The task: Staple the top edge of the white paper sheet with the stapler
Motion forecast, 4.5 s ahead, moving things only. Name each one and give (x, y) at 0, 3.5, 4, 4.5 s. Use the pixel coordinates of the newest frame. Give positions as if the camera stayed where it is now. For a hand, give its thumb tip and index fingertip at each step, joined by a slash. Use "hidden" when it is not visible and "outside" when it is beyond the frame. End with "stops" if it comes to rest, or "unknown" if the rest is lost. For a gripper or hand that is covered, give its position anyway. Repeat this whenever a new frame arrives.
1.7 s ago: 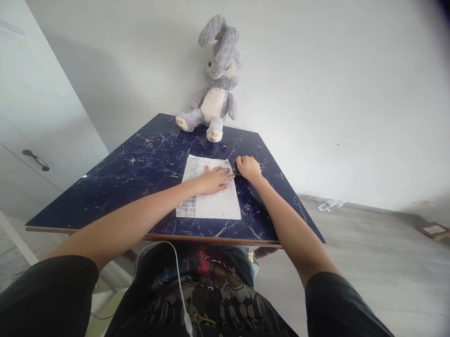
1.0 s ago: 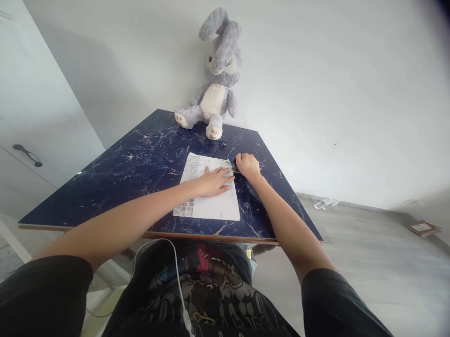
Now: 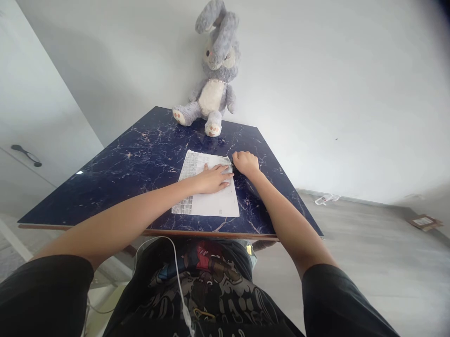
right hand: (237, 154)/(236, 160) (227, 168)/(230, 165) (228, 169)/(231, 165) (232, 172)/(235, 167)

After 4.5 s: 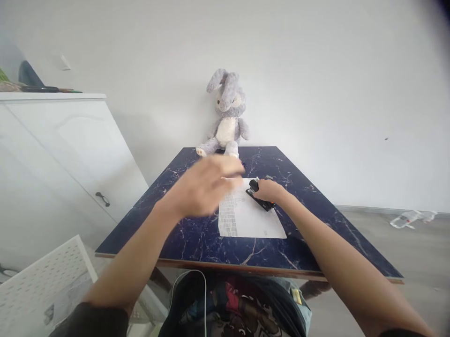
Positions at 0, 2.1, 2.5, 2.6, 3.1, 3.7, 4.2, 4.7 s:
white printed paper sheet: (247, 210) (193, 214) (195, 215) (197, 216) (231, 216) stops
black stapler: (259, 195) (213, 195) (212, 196) (214, 196) (256, 201) (244, 200) (247, 202) (255, 196)
left hand: (224, 173)/(234, 169) (185, 193)/(181, 195) (192, 207)/(201, 190) (194, 208)/(204, 190) (227, 208)/(233, 194) (231, 207)/(233, 188) (231, 207)/(233, 188) (226, 191)/(216, 188)
right hand: (255, 196)/(258, 190) (200, 181)/(198, 176) (205, 197)/(199, 185) (210, 198)/(203, 188) (248, 199)/(245, 191) (234, 194)/(234, 187) unknown

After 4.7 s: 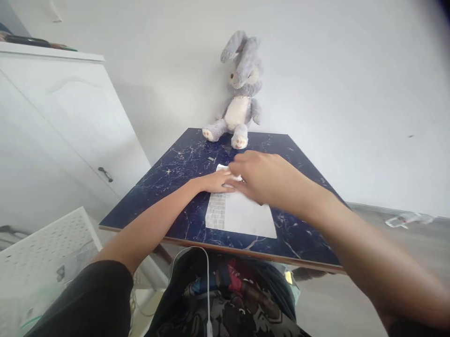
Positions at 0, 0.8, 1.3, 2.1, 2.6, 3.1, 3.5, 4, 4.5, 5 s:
white printed paper sheet: (239, 208) (235, 203) (233, 203) (233, 203) (233, 203) (233, 203) (233, 203) (233, 203) (237, 196) (243, 193)
black stapler: (263, 184) (276, 177) (268, 175) (262, 176) (261, 175) (261, 175) (268, 178) (270, 177) (260, 163) (249, 171)
left hand: (233, 176)/(222, 173) (239, 183)/(237, 177) (250, 195)/(260, 185) unknown
right hand: (231, 180)/(235, 180) (276, 174)/(269, 169) (268, 176)/(260, 170) (262, 162)/(262, 174) (261, 165)/(261, 174) (261, 165)/(262, 174) (257, 170)/(261, 175) (267, 182)/(268, 176) (261, 164)/(264, 165) (249, 170)/(254, 173)

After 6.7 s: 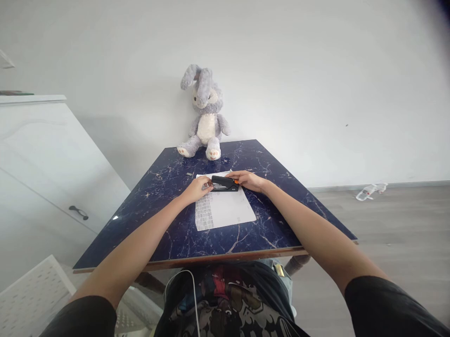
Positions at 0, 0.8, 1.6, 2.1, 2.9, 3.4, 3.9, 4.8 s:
black stapler: (224, 183) (225, 184) (223, 183) (223, 175) (220, 180) (220, 179) (232, 167) (223, 187)
left hand: (213, 187)/(211, 187) (213, 187)/(212, 185) (212, 188)/(211, 186) (208, 178)/(203, 173) (208, 176)/(207, 176) (208, 177)/(206, 175) (206, 175)/(205, 171) (217, 182)/(215, 182)
right hand: (239, 184)/(227, 178) (240, 184)/(225, 178) (227, 190)/(224, 184) (230, 178)/(222, 173) (227, 180)/(217, 180) (229, 178)/(218, 177) (236, 173)/(238, 168) (220, 183)/(217, 177)

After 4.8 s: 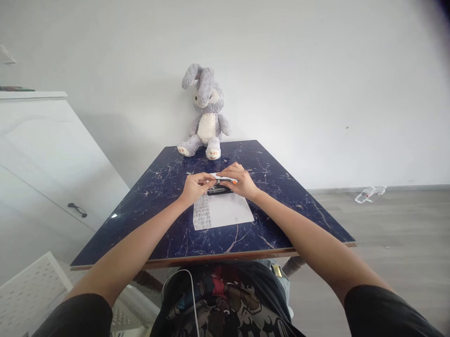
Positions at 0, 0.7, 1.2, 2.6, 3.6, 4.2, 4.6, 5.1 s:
black stapler: (221, 187) (221, 187) (221, 187) (221, 187) (222, 185) (222, 184) (232, 181) (226, 183)
left hand: (216, 181)/(215, 181) (201, 169)/(202, 175) (191, 181)/(194, 176) (207, 180)/(208, 179) (210, 189)/(210, 185) (210, 190)/(210, 187) (207, 191)/(210, 188) (213, 189)/(210, 185)
right hand: (220, 183)/(217, 176) (227, 175)/(226, 175) (252, 171)/(251, 171) (228, 179)/(225, 177) (223, 189)/(219, 180) (223, 189)/(219, 180) (231, 184)/(229, 175) (224, 186)/(222, 177)

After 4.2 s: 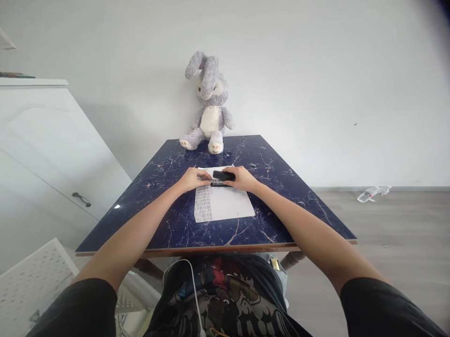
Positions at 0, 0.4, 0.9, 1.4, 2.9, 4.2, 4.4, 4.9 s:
white printed paper sheet: (222, 195) (222, 195) (222, 195) (222, 195) (216, 196) (208, 200) stops
black stapler: (224, 178) (235, 175) (228, 177) (224, 178) (247, 171) (239, 173) stops
left hand: (212, 183)/(212, 181) (209, 185)/(212, 181) (215, 182)/(212, 178) (216, 181)/(214, 178) (214, 188)/(218, 185) (227, 193)/(233, 183) stops
right hand: (224, 183)/(221, 174) (233, 178)/(231, 169) (226, 180)/(224, 171) (221, 181)/(221, 173) (243, 173)/(241, 167) (237, 176)/(234, 171) (233, 168)/(234, 169) (232, 163)/(231, 171)

